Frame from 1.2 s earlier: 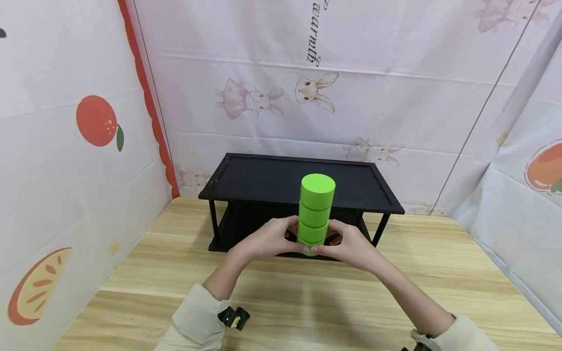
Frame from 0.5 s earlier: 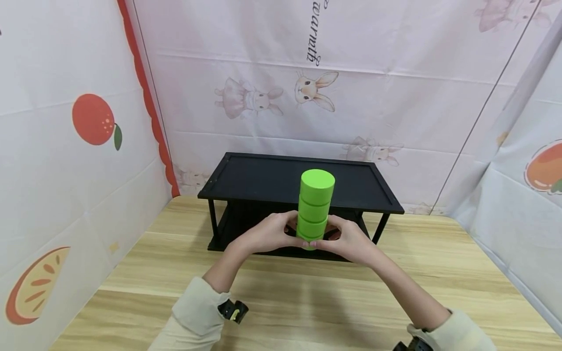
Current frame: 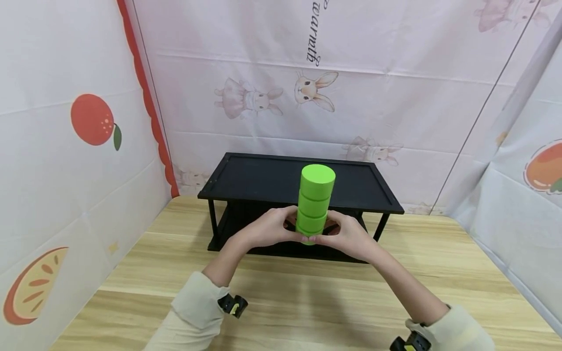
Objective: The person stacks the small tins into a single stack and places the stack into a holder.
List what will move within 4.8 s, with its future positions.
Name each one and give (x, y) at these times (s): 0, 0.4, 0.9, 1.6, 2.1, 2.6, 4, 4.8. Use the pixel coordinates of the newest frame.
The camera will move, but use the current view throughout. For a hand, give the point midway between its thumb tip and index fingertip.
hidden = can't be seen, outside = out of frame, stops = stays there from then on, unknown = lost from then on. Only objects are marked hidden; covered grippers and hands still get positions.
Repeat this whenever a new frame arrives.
stack of green tins: (314, 204) (314, 201) (316, 197) (316, 191) (317, 187) (316, 183) (316, 171) (314, 164)
left hand: (303, 229) (304, 225) (305, 221) (306, 215) (306, 211) (304, 207) (304, 195) (303, 187)
right hand: (308, 230) (308, 228) (309, 223) (310, 217) (310, 213) (308, 208) (309, 197) (306, 191)

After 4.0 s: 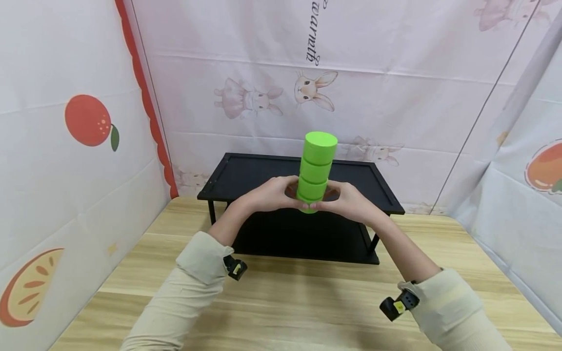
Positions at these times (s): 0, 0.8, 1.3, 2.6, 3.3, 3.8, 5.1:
stack of green tins: (316, 172) (314, 165) (312, 163) (310, 160) (310, 159) stops
left hand: (304, 196) (303, 188) (302, 185) (301, 181) (301, 179) (301, 178) (298, 173)
right hand: (308, 198) (305, 192) (305, 188) (303, 183) (303, 180) (303, 178) (302, 175)

